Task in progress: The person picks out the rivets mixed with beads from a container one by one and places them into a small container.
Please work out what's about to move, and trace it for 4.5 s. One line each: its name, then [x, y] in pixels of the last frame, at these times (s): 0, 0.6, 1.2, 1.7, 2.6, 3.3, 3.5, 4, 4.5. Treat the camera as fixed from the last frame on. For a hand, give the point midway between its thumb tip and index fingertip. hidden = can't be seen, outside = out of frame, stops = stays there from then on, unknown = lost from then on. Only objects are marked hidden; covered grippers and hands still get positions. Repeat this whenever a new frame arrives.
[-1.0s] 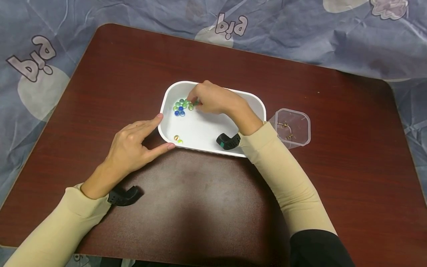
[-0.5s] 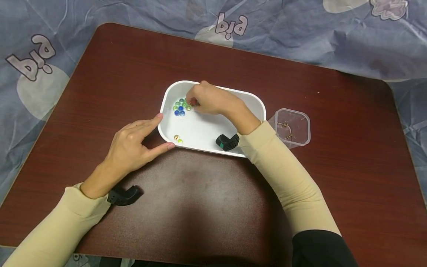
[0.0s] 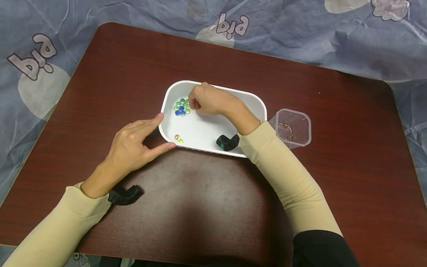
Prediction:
small brass rivet: hidden hidden hidden hidden [199, 104] [204, 103] [207, 104] [223, 108] [238, 104]
right hand: [202, 108] [203, 108] [202, 106] [205, 107] [209, 104] [214, 104] [216, 106] [231, 108] [246, 104]

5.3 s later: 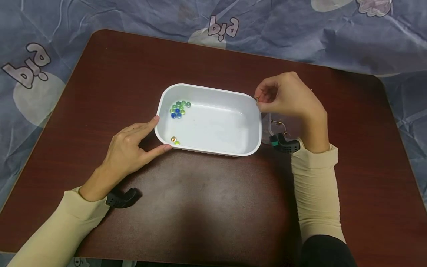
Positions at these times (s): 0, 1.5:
small brass rivet: [258, 100] [308, 100]
right hand: [265, 102] [313, 105]

